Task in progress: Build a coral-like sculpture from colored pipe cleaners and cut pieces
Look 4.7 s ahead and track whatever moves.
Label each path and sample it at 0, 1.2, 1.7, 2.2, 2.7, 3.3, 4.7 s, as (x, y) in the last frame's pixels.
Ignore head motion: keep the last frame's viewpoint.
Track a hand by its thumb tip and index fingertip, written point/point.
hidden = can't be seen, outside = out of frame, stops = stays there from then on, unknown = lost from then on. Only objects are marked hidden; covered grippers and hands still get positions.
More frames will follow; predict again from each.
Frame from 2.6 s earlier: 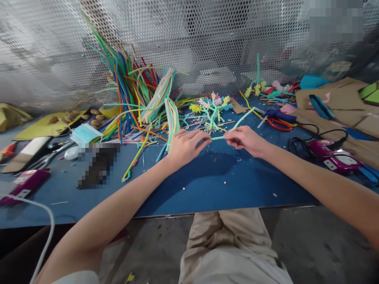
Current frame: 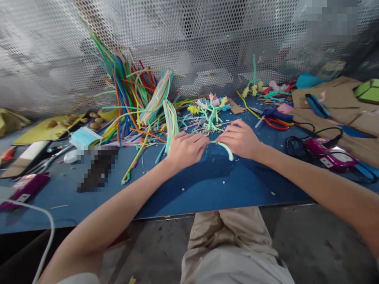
mint green pipe cleaner: (220, 144) (216, 135) (218, 133) (222, 138) (220, 139) (219, 147) (227, 136)

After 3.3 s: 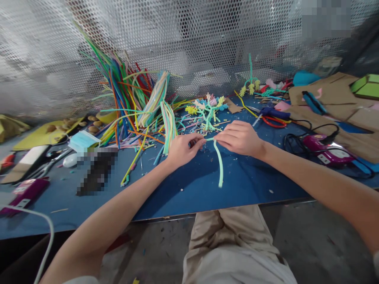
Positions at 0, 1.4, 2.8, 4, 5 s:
mint green pipe cleaner: (216, 147) (224, 135) (220, 138) (216, 141) (221, 151)
left hand: (205, 140)/(204, 143) (203, 140)/(204, 141) (199, 144)/(206, 143) (200, 148)/(211, 146) (205, 145)/(207, 146)
right hand: (217, 142)/(213, 142) (215, 141)/(216, 140) (216, 145)/(220, 146) (211, 151)/(216, 152) (218, 146)/(212, 147)

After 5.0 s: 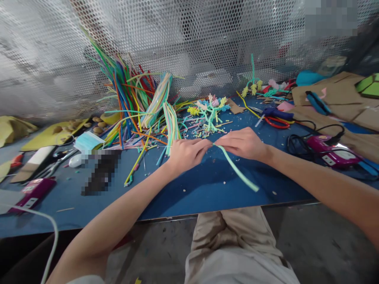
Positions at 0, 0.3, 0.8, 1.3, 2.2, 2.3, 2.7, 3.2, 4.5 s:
mint green pipe cleaner: (224, 151) (218, 153) (223, 149) (220, 140) (222, 138) (220, 136) (217, 137) (221, 146) (221, 145)
right hand: (221, 147)/(214, 148) (219, 147)/(213, 148) (218, 145)/(213, 144) (214, 149)/(216, 153) (216, 145)/(217, 146) (215, 145)/(216, 148) (212, 146)/(214, 150) (216, 145)/(213, 146) (218, 145)/(214, 144)

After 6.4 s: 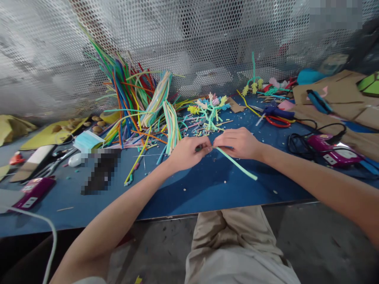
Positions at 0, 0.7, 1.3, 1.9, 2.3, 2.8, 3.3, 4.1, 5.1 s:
mint green pipe cleaner: (221, 151) (220, 138) (218, 151) (219, 138) (220, 142) (220, 138) (221, 146) (220, 149) (221, 150)
left hand: (210, 148)/(209, 152) (208, 146)/(211, 144) stops

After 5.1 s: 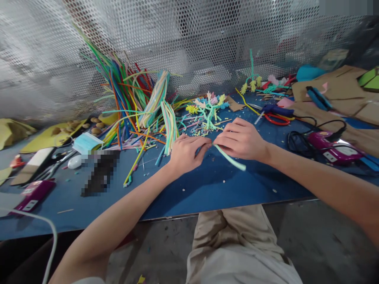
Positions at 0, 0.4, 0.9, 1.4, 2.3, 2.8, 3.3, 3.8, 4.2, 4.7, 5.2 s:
mint green pipe cleaner: (219, 149) (217, 136) (219, 144) (217, 135) (217, 143) (218, 137) (218, 146) (217, 138) (220, 146) (218, 136) (217, 140)

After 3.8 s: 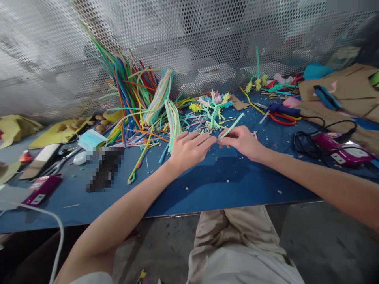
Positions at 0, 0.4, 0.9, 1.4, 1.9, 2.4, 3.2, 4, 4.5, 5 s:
mint green pipe cleaner: (222, 136) (224, 145) (222, 135) (222, 139) (222, 137) (221, 140) (223, 132) (231, 121) (224, 130) (216, 131)
left hand: (210, 143)/(213, 141) (212, 140)/(214, 141) (210, 142)/(213, 139) (211, 141)/(212, 141) (211, 145)/(214, 143) (211, 142)/(213, 141) (204, 137)/(204, 135) (206, 136)/(211, 130) (221, 131)/(219, 138) (213, 130)/(212, 140)
right hand: (217, 142)/(218, 145) (222, 142)/(217, 142) (216, 142)/(217, 146) (220, 141)/(216, 141) (218, 143)/(218, 148) (218, 142)/(215, 143) (224, 134)/(223, 137) (230, 122)/(228, 125) (224, 133)/(224, 136) (239, 121)/(241, 120)

